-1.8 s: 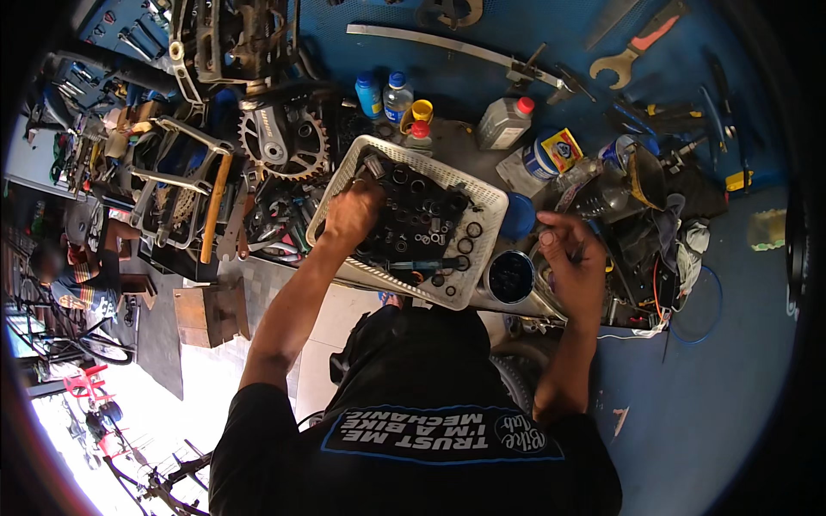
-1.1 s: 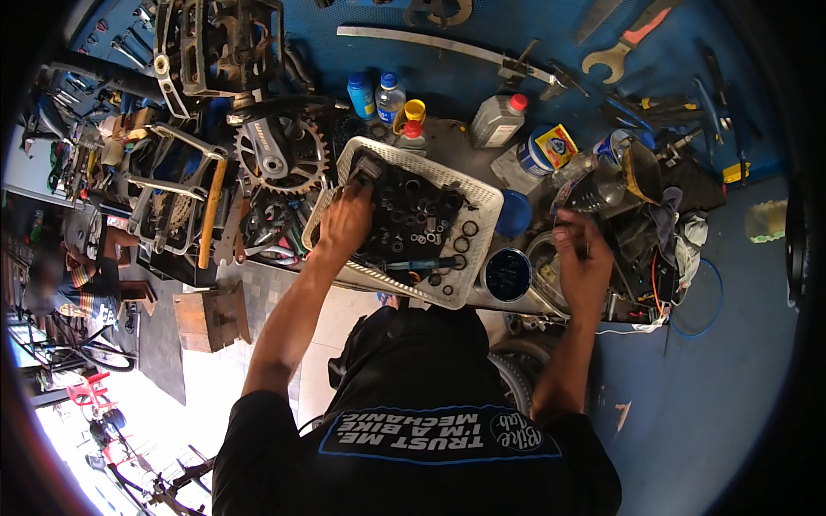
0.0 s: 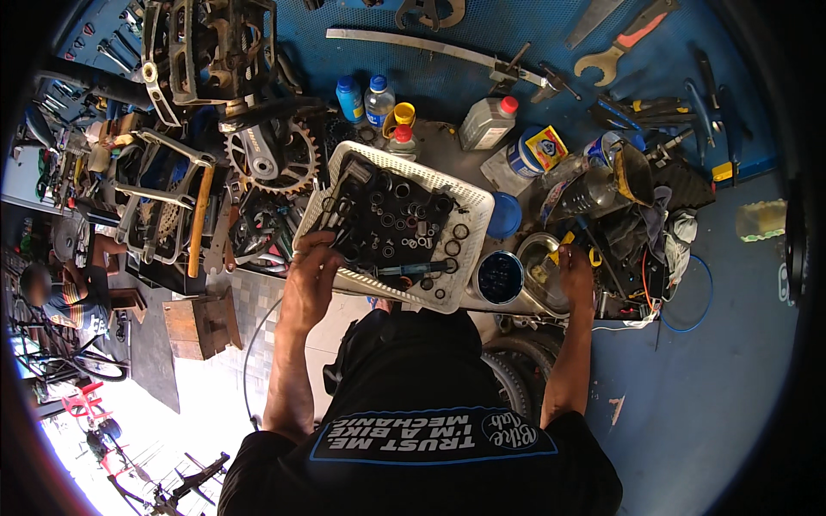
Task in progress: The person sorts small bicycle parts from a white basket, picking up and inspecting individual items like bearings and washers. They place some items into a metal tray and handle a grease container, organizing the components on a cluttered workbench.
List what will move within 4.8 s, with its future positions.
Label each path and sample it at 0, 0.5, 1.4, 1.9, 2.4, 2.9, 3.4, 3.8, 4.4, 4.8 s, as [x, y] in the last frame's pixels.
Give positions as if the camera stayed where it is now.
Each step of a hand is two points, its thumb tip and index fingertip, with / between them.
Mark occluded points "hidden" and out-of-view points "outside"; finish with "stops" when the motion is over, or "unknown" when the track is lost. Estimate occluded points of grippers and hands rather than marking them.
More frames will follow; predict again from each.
black bearing cup with shiny bearing: [441, 204] [444, 203] [409, 236] [344, 278] [310, 277] [295, 279] [289, 294] [286, 297] [295, 294] [292, 292]
left hand: [334, 259]/[339, 249] [437, 220]/[442, 197] [385, 229]/[413, 220] [315, 290]/[328, 276] [290, 273]/[307, 261] [294, 290]/[297, 275] [301, 304]/[299, 292] stops
right hand: [562, 247]/[564, 248] [555, 262]/[562, 249] [566, 262]/[576, 250] [561, 244]/[569, 233] [505, 233]/[511, 220] [425, 237]/[429, 220] [370, 203]/[364, 190] [379, 210]/[379, 204] [343, 209]/[350, 192] [334, 244]/[337, 224]

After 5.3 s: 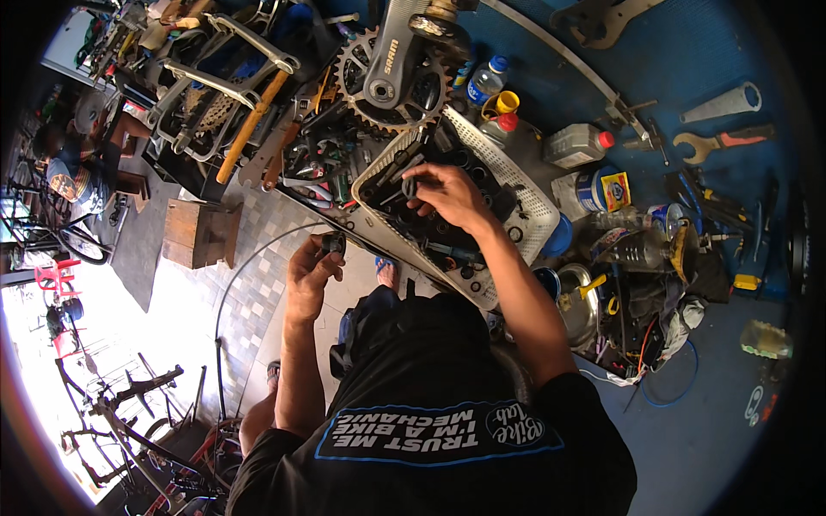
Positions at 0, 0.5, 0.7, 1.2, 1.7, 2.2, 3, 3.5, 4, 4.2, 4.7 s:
black bearing cup with shiny bearing: [333, 244] [344, 237] [353, 234] [381, 244] [381, 235] [411, 226] [397, 237] [382, 241] [386, 249] [377, 254] [374, 261]
small black ring: [410, 188] [475, 225] [470, 241] hidden hidden hidden hidden hidden hidden hidden hidden
black bearing cup: hidden hidden hidden [492, 180] [514, 205] stops
left hand: [335, 254]/[335, 247] [347, 250]/[347, 240] [355, 249]/[355, 239] [386, 258]/[385, 246] [386, 249]/[386, 234] [419, 238]/[416, 221] [406, 253]/[394, 246] [392, 255]/[389, 245] [395, 263]/[383, 254] [387, 268]/[378, 259] [384, 271]/[375, 266]
right hand: [413, 189]/[403, 178] [471, 233]/[466, 217] [467, 249]/[465, 229] [482, 188]/[493, 167] [516, 216]/[523, 194] [454, 166]/[473, 159] [446, 158]/[444, 154] [481, 149]/[489, 143] [400, 205]/[400, 193] [435, 170]/[434, 153] [462, 160]/[463, 151]

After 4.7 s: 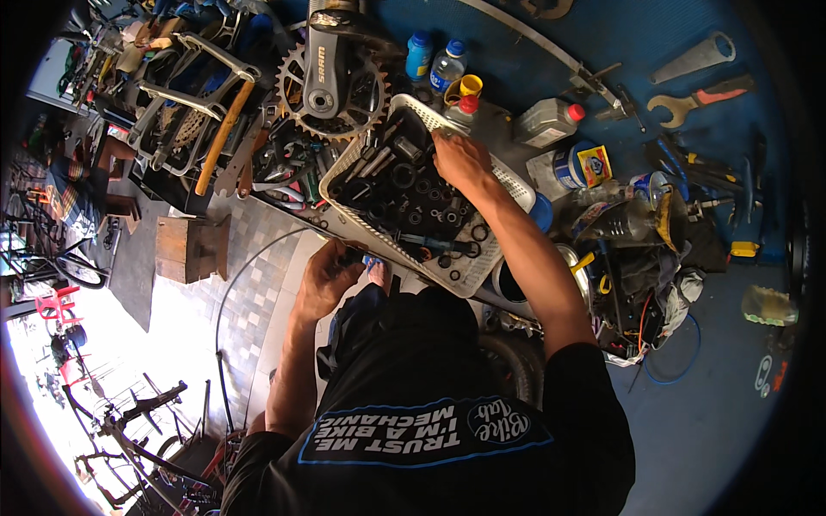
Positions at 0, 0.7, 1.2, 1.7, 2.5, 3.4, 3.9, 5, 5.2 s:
left hand: [360, 266]/[351, 262] [358, 271]/[347, 265] [358, 272]/[345, 268] [353, 273]/[343, 268] [354, 271]/[345, 265] [362, 265]/[353, 258] [362, 266]/[355, 257] [394, 225]/[393, 208] [399, 229]/[396, 207]
right hand: [435, 150]/[435, 141] [385, 224]/[386, 212] [396, 146]/[401, 141] [420, 139]/[415, 129] [458, 166]/[461, 160] [469, 164]/[474, 155] [444, 168]/[433, 157] [435, 202]/[432, 190] [475, 204]/[482, 186]

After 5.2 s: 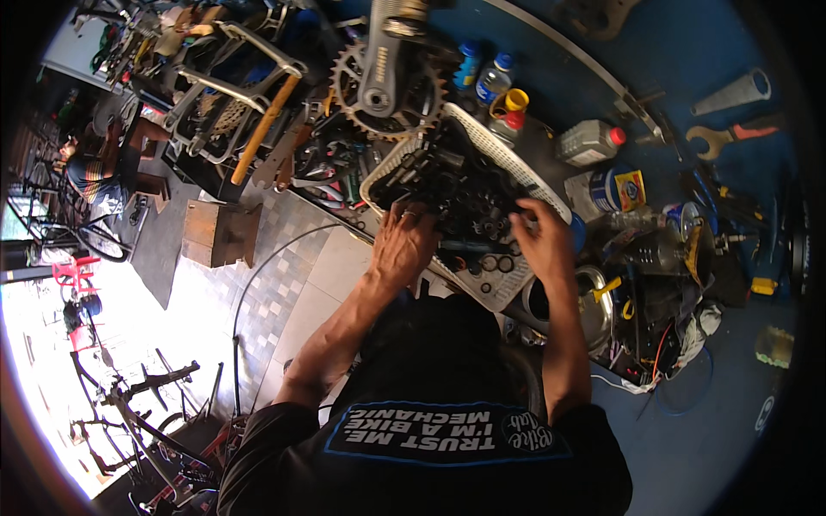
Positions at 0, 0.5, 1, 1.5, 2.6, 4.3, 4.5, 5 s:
left hand: [436, 237]/[435, 215] [387, 221]/[372, 205] [388, 230]/[383, 239] [525, 294]/[540, 267] [533, 324]/[541, 265] [416, 241]/[408, 239] [414, 238]/[413, 227] [419, 242]/[425, 220]
right hand: [513, 219]/[522, 202] [559, 248]/[568, 251] [520, 267]/[534, 267] [565, 344]/[569, 342] [640, 323]/[648, 315] [539, 311]/[580, 260] [511, 315]/[563, 264] [521, 304]/[574, 261]

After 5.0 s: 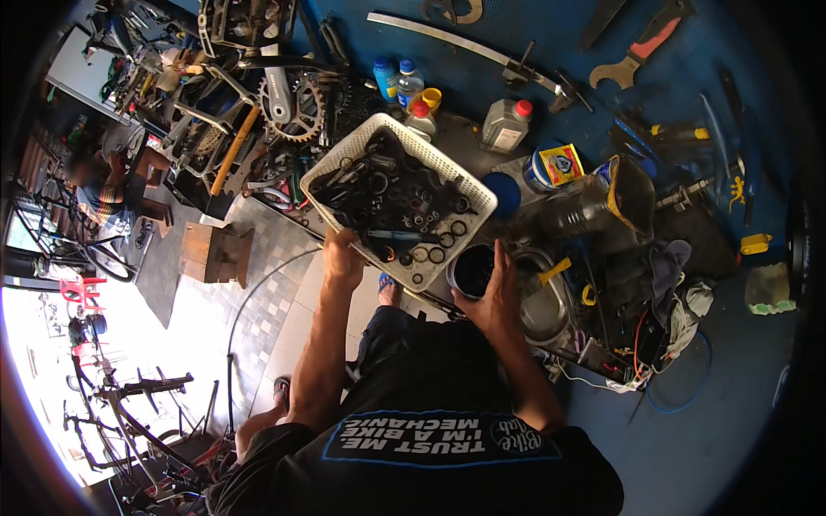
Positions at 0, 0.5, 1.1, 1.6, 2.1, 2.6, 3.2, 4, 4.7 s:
white plastic basket: [399, 203] [372, 227] [277, 321] [301, 317] [350, 261] [374, 236] [385, 222] [387, 221] [396, 208]
round grease tub: [475, 272] [478, 270] [472, 262] [463, 255] [452, 190] [445, 138] stops
round blue lid: [501, 193] [501, 193] [501, 193] [501, 193] [501, 193] [501, 193] [502, 186] [470, 134] [458, 136]
left hand: [356, 236]/[363, 218] [327, 279]/[328, 249] [259, 383]/[256, 356] [286, 381]/[277, 359] [317, 318]/[311, 289] [340, 289]/[334, 259] [360, 266]/[344, 245] [363, 280]/[356, 258] [378, 255]/[354, 243]
right hand: [457, 290]/[500, 239] [461, 291]/[503, 238] [468, 290]/[483, 220] [469, 275]/[471, 217] [457, 210]/[463, 150] [453, 158]/[465, 114] [502, 213]/[503, 180] [492, 141]/[498, 132] [490, 200]/[506, 176]

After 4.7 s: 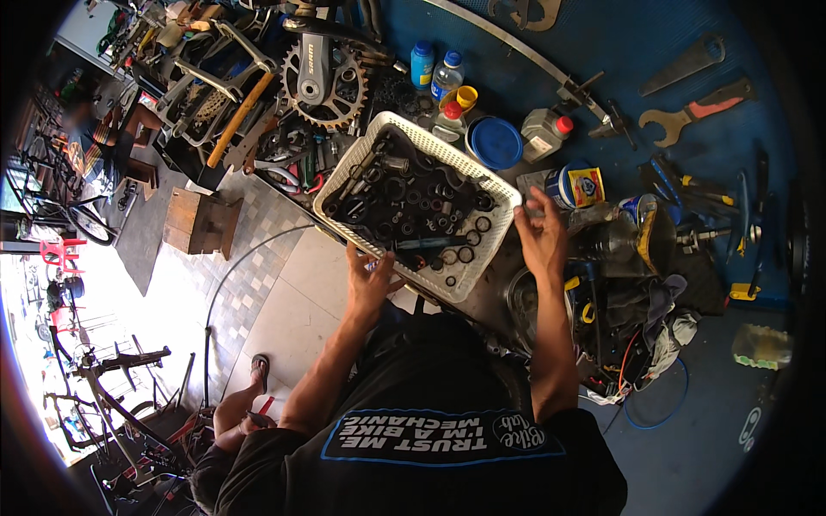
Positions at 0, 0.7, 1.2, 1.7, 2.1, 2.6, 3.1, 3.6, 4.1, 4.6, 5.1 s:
black bearing cup with shiny bearing: hidden hidden hidden hidden hidden [356, 241] [359, 266] [370, 279] [377, 289] [384, 320] [392, 312]
left hand: [391, 254]/[363, 235] [367, 260]/[368, 245] [367, 269]/[372, 255] [384, 246]/[391, 225] [384, 234]/[389, 220] [334, 240]/[349, 222] [333, 253]/[367, 245] [344, 259]/[378, 257] [366, 294]/[375, 270] [376, 301]/[387, 309] [388, 317]/[386, 295]
right hand: [514, 212]/[533, 189] [488, 246]/[518, 210] [492, 254]/[519, 219] [485, 268]/[512, 236] [497, 272]/[519, 242] [488, 273]/[505, 240] [430, 287]/[434, 261] [390, 328]/[374, 308] [386, 322]/[385, 295] [391, 355]/[391, 323] [398, 339]/[400, 316]

